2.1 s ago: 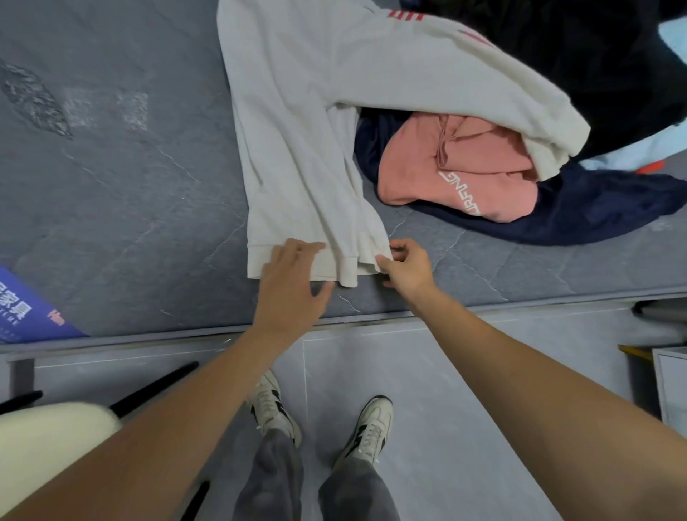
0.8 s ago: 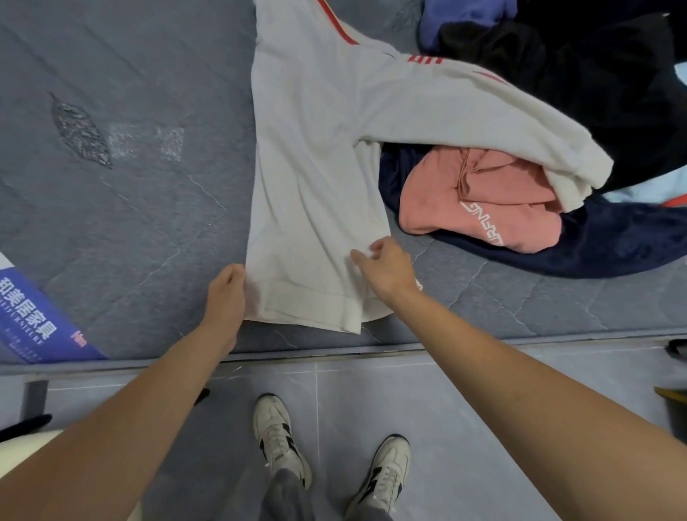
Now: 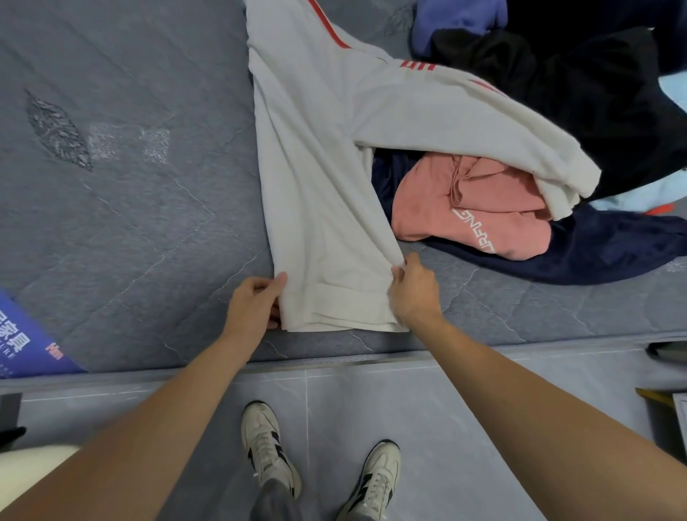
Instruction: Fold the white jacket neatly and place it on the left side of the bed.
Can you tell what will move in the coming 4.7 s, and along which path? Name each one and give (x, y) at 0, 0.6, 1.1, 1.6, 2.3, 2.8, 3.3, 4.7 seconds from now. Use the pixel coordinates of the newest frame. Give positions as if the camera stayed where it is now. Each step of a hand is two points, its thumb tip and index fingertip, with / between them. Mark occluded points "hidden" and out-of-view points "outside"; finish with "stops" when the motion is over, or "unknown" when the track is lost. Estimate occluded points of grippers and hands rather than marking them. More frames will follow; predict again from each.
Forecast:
white jacket with red stripes: (322, 159) (316, 155) (307, 150) (326, 146) (394, 99) (409, 88) (408, 77) (349, 108)
left hand: (281, 272)/(282, 287) (280, 255)/(271, 270) (263, 256)/(242, 224) (305, 228)/(295, 193) (544, 182)/(549, 146) (567, 179)/(573, 140) (574, 125)/(571, 112) (488, 150)/(460, 96)
right hand: (399, 269)/(402, 272) (385, 262)/(392, 277) (353, 235)/(361, 204) (343, 183)/(354, 147) (564, 165)/(556, 169) (588, 166)/(598, 160) (605, 100)/(575, 106) (498, 99)/(501, 87)

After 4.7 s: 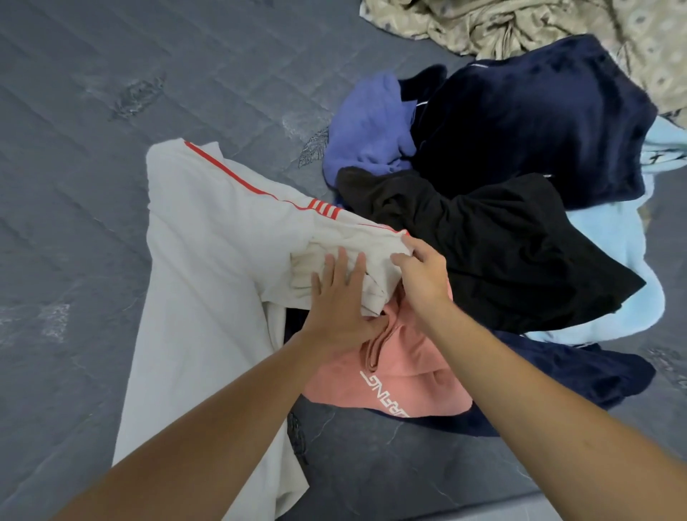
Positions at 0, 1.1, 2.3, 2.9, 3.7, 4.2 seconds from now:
white jacket with red stripes: (231, 290) (197, 299) (196, 352) (192, 363) (181, 345) (193, 334)
left hand: (389, 311)/(358, 251) (148, 247)/(129, 213) outside/(159, 472) outside/(151, 496) (124, 421)/(123, 411) (170, 453)/(164, 415)
right hand: (392, 260)/(400, 239) (212, 261)/(212, 223) outside/(248, 481) (311, 500)/(264, 475) (263, 397)/(268, 383) (276, 441)/(250, 397)

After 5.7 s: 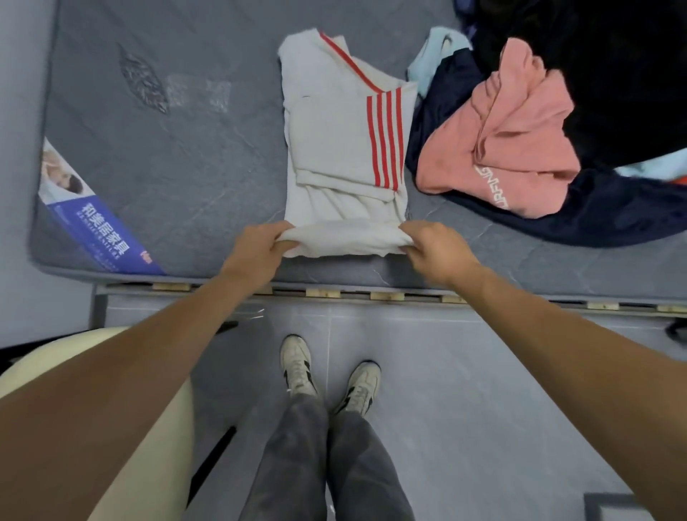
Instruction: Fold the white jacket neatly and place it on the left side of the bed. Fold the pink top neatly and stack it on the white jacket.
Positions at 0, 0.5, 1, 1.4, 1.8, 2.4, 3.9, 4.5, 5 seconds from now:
white jacket with red stripes: (346, 150) (353, 137) (354, 147) (346, 152) (348, 138) (295, 164) (132, 210) stops
pink button-up top: (502, 140) (502, 140) (502, 140) (502, 140) (502, 140) (502, 140) (502, 140) (502, 138) (514, 125)
left hand: (291, 240)/(298, 239) (291, 84)/(291, 92) (341, 94)/(349, 70) (336, 104)/(318, 60) (331, 112)/(286, 83) (240, 148)/(214, 113) (370, 140)/(366, 108) (476, 117)/(487, 91) (481, 68)/(495, 61)
right hand: (408, 248)/(410, 246) (401, 107)/(408, 95) (363, 113)/(363, 86) (367, 107)/(377, 75) (362, 119)/(386, 91) (271, 170)/(293, 140) (391, 156)/(417, 114) (491, 140)/(509, 107) (607, 72)/(596, 73)

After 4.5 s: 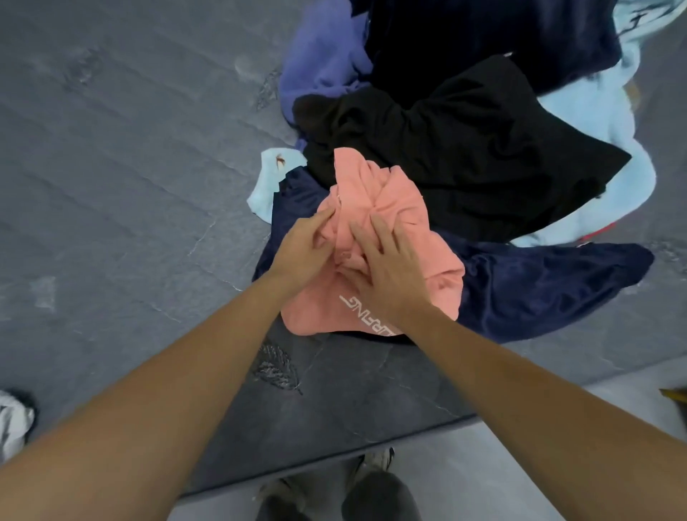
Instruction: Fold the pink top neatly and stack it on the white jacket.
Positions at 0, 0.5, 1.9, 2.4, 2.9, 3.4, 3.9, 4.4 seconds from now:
pink button-up top: (370, 247) (364, 247) (247, 258) (126, 237) hidden hidden hidden hidden
left hand: (322, 245)/(328, 210) (290, 212)/(301, 201) (182, 298)/(174, 286) outside unknown
right hand: (346, 268)/(356, 223) (425, 187)/(422, 180) (194, 270)/(186, 234) (50, 169)/(77, 148) unknown

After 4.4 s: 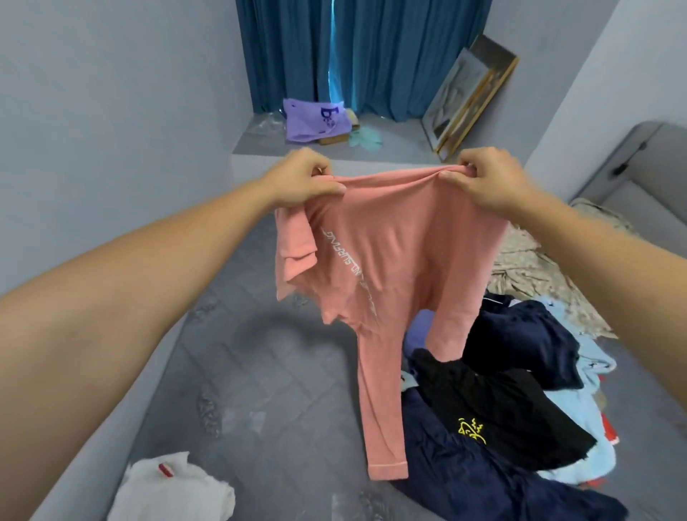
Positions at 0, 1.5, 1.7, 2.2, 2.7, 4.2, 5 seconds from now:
pink button-up top: (389, 263) (315, 425) (318, 428) (313, 416) (316, 396) (323, 389) (341, 383)
left hand: (343, 194)/(316, 195) (268, 436)/(265, 428) (272, 406)/(259, 404) (264, 364)/(264, 366) (282, 338)/(283, 324) (356, 332)/(347, 331) (402, 335)/(387, 333)
right hand: (440, 175)/(470, 185) (310, 441)/(317, 444) (309, 381)/(312, 374) (300, 357)/(308, 353) (312, 336)/(319, 328) (367, 332)/(371, 334) (405, 339)/(409, 336)

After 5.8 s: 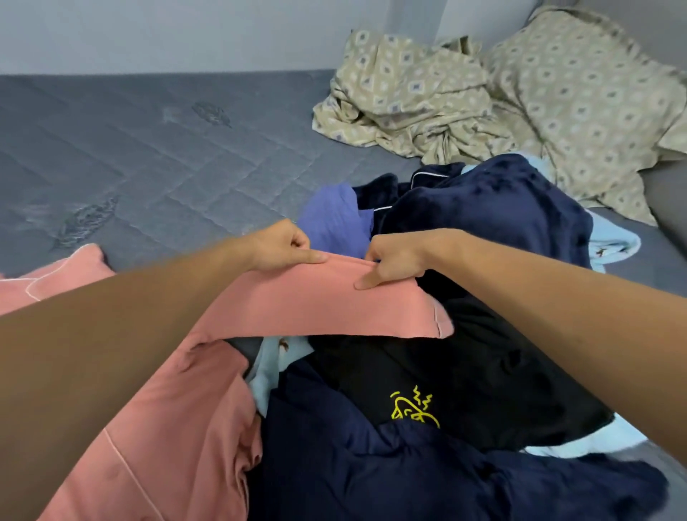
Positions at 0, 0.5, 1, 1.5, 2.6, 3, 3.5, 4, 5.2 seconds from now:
pink button-up top: (150, 419) (156, 471) (116, 444) (96, 462) (0, 475) (0, 475) outside outside outside
left hand: (325, 259)/(290, 255) (319, 274)/(310, 264) (210, 310)/(197, 287) outside outside outside outside outside outside
right hand: (358, 286)/(376, 283) (371, 291)/(374, 272) (255, 309)/(251, 285) outside outside outside outside outside outside

